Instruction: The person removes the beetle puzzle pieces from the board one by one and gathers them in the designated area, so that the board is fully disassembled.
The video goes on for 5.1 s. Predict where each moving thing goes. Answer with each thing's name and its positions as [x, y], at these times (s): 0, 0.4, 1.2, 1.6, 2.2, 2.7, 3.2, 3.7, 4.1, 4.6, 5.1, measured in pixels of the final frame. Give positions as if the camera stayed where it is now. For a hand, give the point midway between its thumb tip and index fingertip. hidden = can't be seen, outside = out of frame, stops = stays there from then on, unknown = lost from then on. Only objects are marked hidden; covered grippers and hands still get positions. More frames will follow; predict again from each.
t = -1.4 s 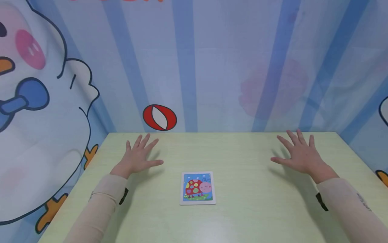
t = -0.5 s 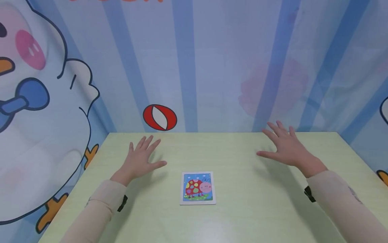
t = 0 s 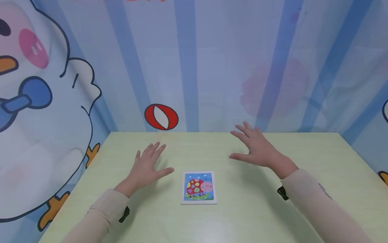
left hand: [170, 154] [180, 164] [186, 175] [186, 176] unknown
right hand: [228, 142] [210, 150] [191, 166] [188, 171] [187, 175] stops

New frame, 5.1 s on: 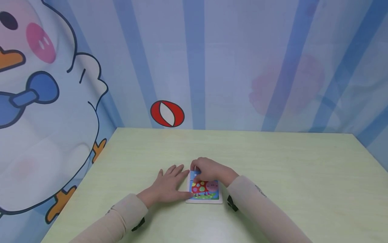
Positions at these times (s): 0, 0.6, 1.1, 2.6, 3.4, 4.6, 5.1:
blue corner puzzle piece with yellow and red patch: [195, 173] [194, 173] [200, 170] [240, 160] [239, 160] hidden [240, 161]
right hand: [192, 172] [192, 171] [198, 165] [235, 155] [234, 154] [209, 158] [200, 167]

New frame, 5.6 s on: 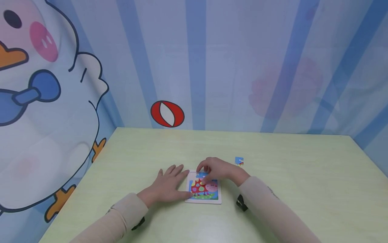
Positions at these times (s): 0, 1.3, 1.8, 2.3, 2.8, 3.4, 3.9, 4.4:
blue edge puzzle piece with red patch: [202, 175] [202, 175] [203, 175] [202, 174] [210, 170] [242, 161] [254, 159] [254, 160]
right hand: [198, 173] [198, 174] [200, 172] [201, 169] [209, 164] [237, 155] [247, 153] [248, 154]

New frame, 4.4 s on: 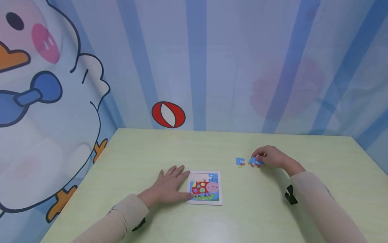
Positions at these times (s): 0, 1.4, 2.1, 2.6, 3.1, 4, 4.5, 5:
right hand: [249, 155] [250, 155] [235, 151] [221, 158] [212, 167] [208, 177] stops

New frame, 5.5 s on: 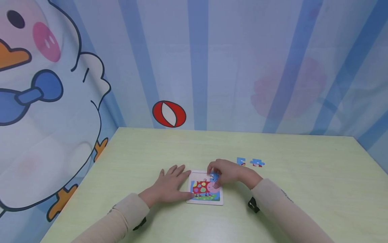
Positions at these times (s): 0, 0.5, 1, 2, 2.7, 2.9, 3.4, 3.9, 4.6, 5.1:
blue corner puzzle piece with antennae: [215, 178] [214, 176] [214, 176] [231, 167] [261, 158] [267, 159] [276, 162] stops
right hand: [209, 176] [209, 174] [210, 172] [227, 160] [252, 154] [258, 153] [266, 155] stops

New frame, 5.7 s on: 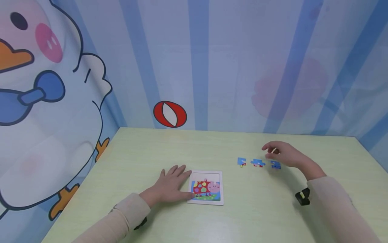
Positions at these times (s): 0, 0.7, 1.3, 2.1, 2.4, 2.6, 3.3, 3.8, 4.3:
right hand: [257, 151] [228, 154] [206, 163] [195, 176] [195, 179] stops

